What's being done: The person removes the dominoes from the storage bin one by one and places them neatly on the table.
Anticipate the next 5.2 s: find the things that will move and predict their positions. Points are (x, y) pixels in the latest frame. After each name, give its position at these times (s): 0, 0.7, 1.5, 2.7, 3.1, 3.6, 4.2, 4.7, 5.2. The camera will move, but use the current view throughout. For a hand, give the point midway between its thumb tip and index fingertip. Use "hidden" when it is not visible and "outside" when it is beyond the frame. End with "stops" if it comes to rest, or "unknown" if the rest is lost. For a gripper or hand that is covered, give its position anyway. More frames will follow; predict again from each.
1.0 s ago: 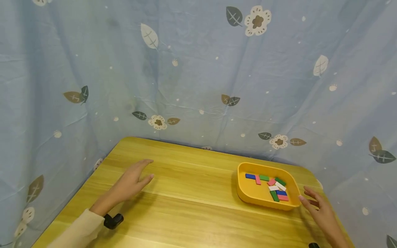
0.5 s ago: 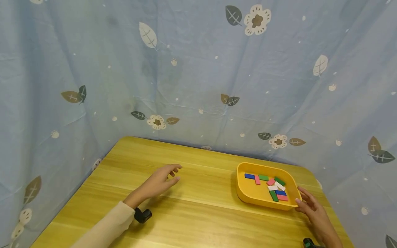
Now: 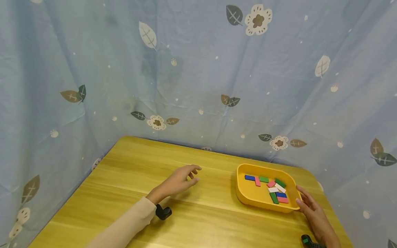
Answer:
blue domino: (250, 178) (250, 178) hidden hidden hidden (256, 188) stops
left hand: (200, 174) (245, 180) (259, 193) (253, 182) (254, 186) (256, 191) (258, 189) (254, 189) (254, 189)

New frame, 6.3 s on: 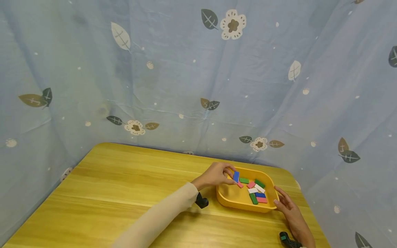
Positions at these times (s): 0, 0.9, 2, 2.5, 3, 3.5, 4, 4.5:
blue domino: (236, 177) (201, 170) (154, 173) (139, 175) (134, 176) stops
left hand: (234, 179) (199, 172) (152, 175) (137, 176) (131, 177) (133, 172) (159, 166) (190, 169)

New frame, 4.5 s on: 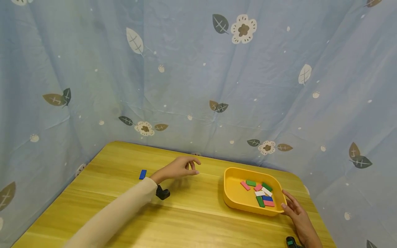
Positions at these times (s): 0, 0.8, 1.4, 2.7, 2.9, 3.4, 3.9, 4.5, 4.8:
pink domino: (246, 185) (246, 185) (246, 185) (250, 190) (250, 191) (250, 193) (252, 190) (255, 185) (255, 183)
left hand: (198, 169) (238, 180) (249, 184) (245, 191) (246, 194) (249, 195) (251, 192) (254, 186) (253, 185)

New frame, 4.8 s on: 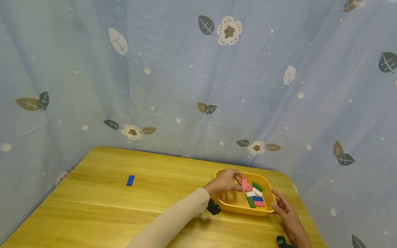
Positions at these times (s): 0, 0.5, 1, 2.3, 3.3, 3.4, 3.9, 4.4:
pink domino: (244, 184) (235, 182) (213, 178) (163, 173) (142, 177) (141, 177) stops
left hand: (243, 186) (234, 183) (212, 179) (161, 174) (140, 177) stops

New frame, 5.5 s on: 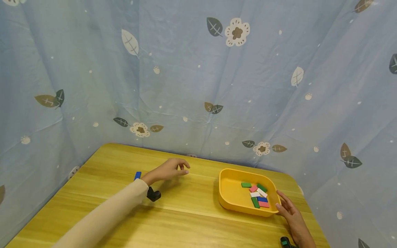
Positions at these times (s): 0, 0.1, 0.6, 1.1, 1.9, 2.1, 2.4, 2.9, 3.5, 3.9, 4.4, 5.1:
left hand: (187, 171) (192, 172) (214, 173) (234, 180) (253, 193) (254, 196) (255, 197) (256, 203) (253, 204) (252, 202) (252, 203) (254, 199)

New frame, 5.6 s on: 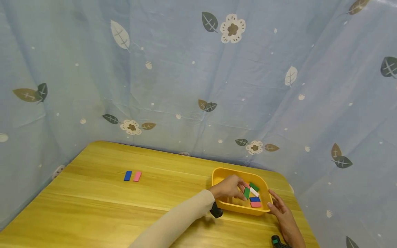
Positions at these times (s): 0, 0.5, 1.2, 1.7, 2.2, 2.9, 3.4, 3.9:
green domino: (247, 193) (240, 189) (227, 180) (211, 176) (195, 175) (177, 173) (163, 173) (151, 176)
left hand: (246, 196) (239, 191) (227, 182) (210, 177) (194, 175) (175, 174) (161, 174) (149, 176)

